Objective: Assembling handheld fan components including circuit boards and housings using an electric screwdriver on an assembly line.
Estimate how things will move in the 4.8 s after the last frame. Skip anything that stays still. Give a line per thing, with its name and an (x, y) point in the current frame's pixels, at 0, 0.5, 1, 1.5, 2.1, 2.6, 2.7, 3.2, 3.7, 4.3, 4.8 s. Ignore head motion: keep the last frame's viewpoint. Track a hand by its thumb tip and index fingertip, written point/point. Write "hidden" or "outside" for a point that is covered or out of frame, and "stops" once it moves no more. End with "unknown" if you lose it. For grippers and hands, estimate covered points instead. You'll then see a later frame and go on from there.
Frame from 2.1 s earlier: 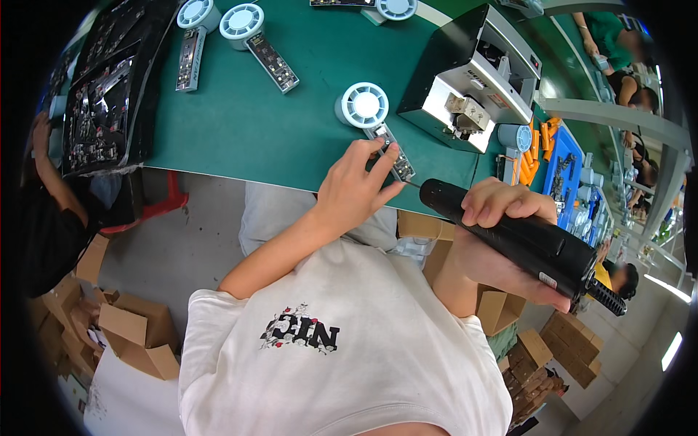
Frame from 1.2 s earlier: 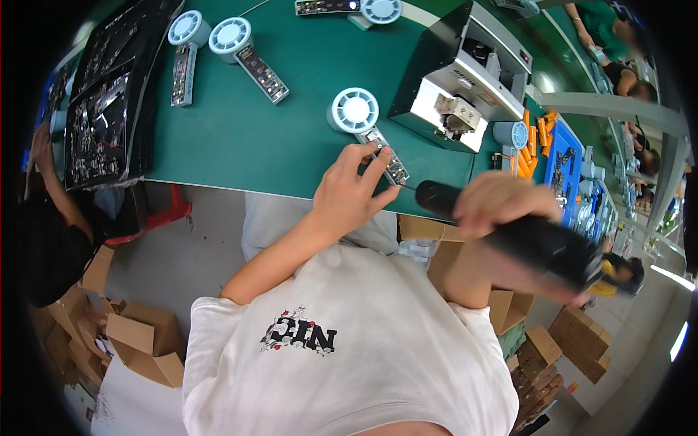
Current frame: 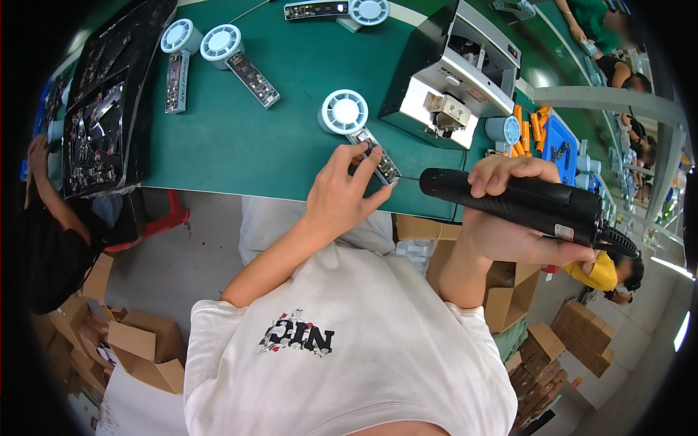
black electric screwdriver: (513, 199) (515, 198) (510, 200) (510, 203) (508, 209) (508, 210) (509, 208) (577, 136) (525, 175) (488, 159) (476, 162)
light blue handheld fan: (360, 135) (360, 136) (359, 135) (360, 135) (360, 135) (359, 135) (360, 135) (363, 141) (375, 147) stops
left hand: (386, 184)/(379, 151) (385, 184)/(378, 152) (385, 184)/(378, 152) (385, 185)/(379, 152) (383, 185)/(378, 153) (383, 185)/(378, 153) (382, 184)/(377, 152) (384, 191)/(380, 161) (384, 199)/(387, 167) stops
right hand: (582, 277)/(526, 169) (585, 274)/(530, 167) (574, 276)/(516, 172) (573, 280)/(514, 193) (573, 269)/(497, 198) (563, 271)/(492, 206) (566, 260)/(497, 209) (651, 216)/(594, 106) (613, 271)/(540, 130) (587, 264)/(485, 109) (568, 270)/(463, 121)

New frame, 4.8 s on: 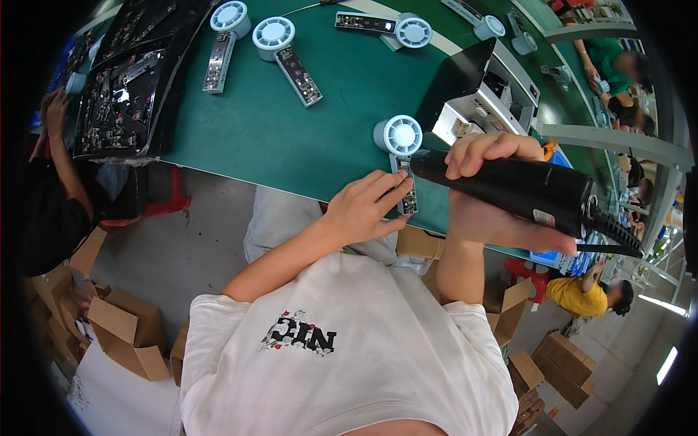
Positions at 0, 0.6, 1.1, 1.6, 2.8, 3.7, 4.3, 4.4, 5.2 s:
black electric screwdriver: (505, 183) (537, 217) (606, 243) (601, 250) (588, 222) (594, 224) (598, 204) (599, 207) (603, 228)
light blue handheld fan: (402, 161) (399, 161) (368, 147) (558, 36) outside outside stops
light blue handheld fan: (480, 22) (480, 22) (480, 22) (480, 22) (480, 22) outside outside stops
left hand: (401, 214)/(410, 182) (405, 185)/(389, 172) (365, 166)/(347, 153) (531, 38)/(545, 25) outside (518, 55)/(527, 53) outside outside outside
right hand: (569, 278)/(499, 149) (562, 297)/(522, 177) (615, 307)/(632, 253) (615, 305)/(623, 268) (623, 249)/(620, 243) (621, 241)/(623, 243) (631, 220)/(629, 218) (633, 225)/(630, 221) (630, 267)/(628, 239)

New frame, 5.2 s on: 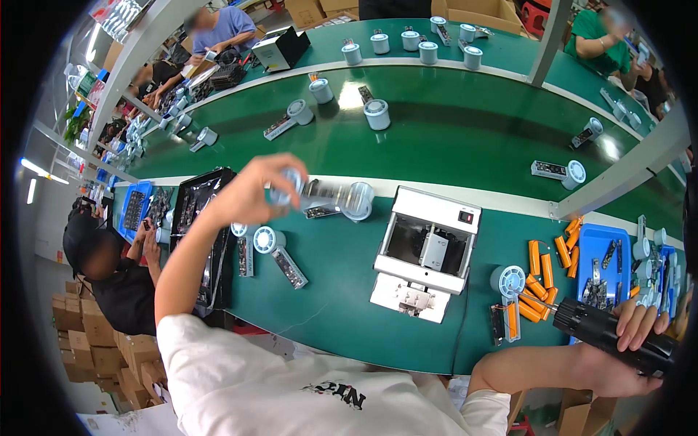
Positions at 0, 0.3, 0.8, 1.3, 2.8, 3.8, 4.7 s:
black electric screwdriver: (613, 336) (618, 333) (618, 335) (603, 369) (458, 318) (420, 409) (441, 424)
light blue handheld fan: (305, 191) (324, 276) (317, 274) stops
light blue handheld fan: (374, 110) (374, 110) (382, 115) (276, 201) (381, 344) (376, 347) (381, 336)
left hand: (287, 209)/(298, 205) (292, 269)/(302, 271) (398, 103)/(366, 89) (271, 223)/(267, 189) (385, 381)/(387, 359) (385, 382)/(385, 357) (387, 375)/(392, 352)

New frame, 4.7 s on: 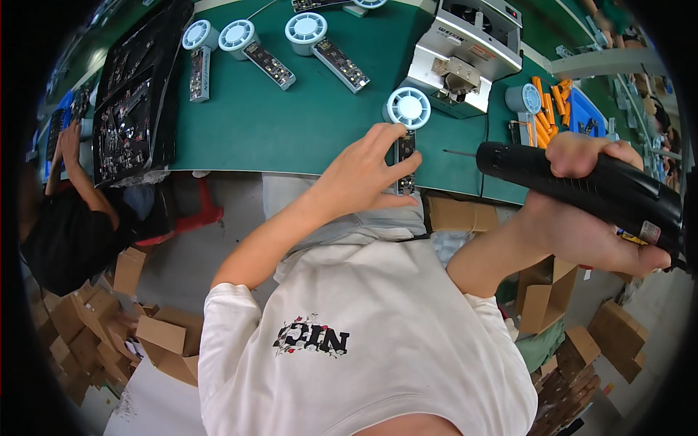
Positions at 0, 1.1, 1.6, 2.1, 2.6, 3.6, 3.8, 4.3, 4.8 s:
black electric screwdriver: (583, 187) (572, 165) (571, 159) (542, 135) (534, 127) (605, 103) (576, 50) (556, 145) (502, 195)
light blue handheld fan: (407, 135) (404, 137) (405, 139) (407, 139) (407, 139) (409, 137) (386, 137) (345, 125) (347, 121)
left hand: (409, 199)/(420, 159) (410, 199)/(413, 150) (417, 198)/(420, 145) (422, 197)/(422, 149) (421, 193)/(423, 148) (406, 196)/(431, 116) (402, 189)/(405, 117) (383, 153)/(346, 100) (372, 138)/(343, 94)
right hand: (654, 284)/(617, 145) (645, 266)/(589, 120) (647, 261)/(589, 114) (632, 224)/(547, 84) (628, 214)/(534, 84) (678, 183)/(612, 59) (659, 89)/(557, 17) (644, 226)/(566, 104) (598, 313)/(516, 153)

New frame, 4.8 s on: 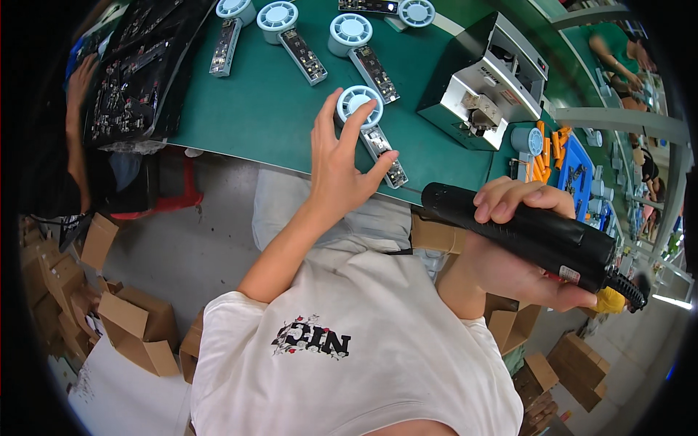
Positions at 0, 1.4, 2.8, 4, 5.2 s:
black electric screwdriver: (519, 229) (585, 121) (524, 190) (581, 110) (504, 135)
light blue handheld fan: (371, 132) (368, 132) (369, 132) (393, 142) (393, 142)
left hand: (391, 153)/(375, 105) (391, 150)/(361, 103) (389, 149)/(363, 103) (412, 169)/(381, 106) (417, 171)/(388, 105)
right hand: (583, 331)/(541, 198) (657, 179)/(591, 97) (584, 275)/(518, 161) (653, 159)/(578, 81) (609, 202)/(503, 91)

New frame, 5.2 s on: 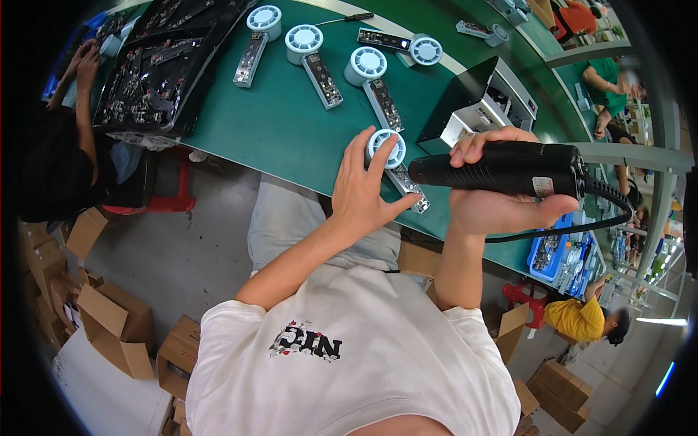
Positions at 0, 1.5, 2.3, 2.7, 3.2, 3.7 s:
black electric screwdriver: (496, 170) (508, 185) (489, 178) (541, 207) (511, 257) (489, 250)
light blue handheld fan: (396, 170) (398, 171) (396, 172) (395, 168) (421, 71) (477, 13)
left hand: (414, 197)/(396, 136) (397, 186)/(387, 169) (394, 183)/(385, 158) (412, 197)/(408, 171) (418, 116)/(423, 105) (463, 21)/(464, 20)
right hand: (580, 223)/(498, 134) (586, 262)/(518, 150) (559, 251)/(481, 146) (599, 275)/(557, 177) (540, 250)/(509, 242) (516, 247)/(481, 238)

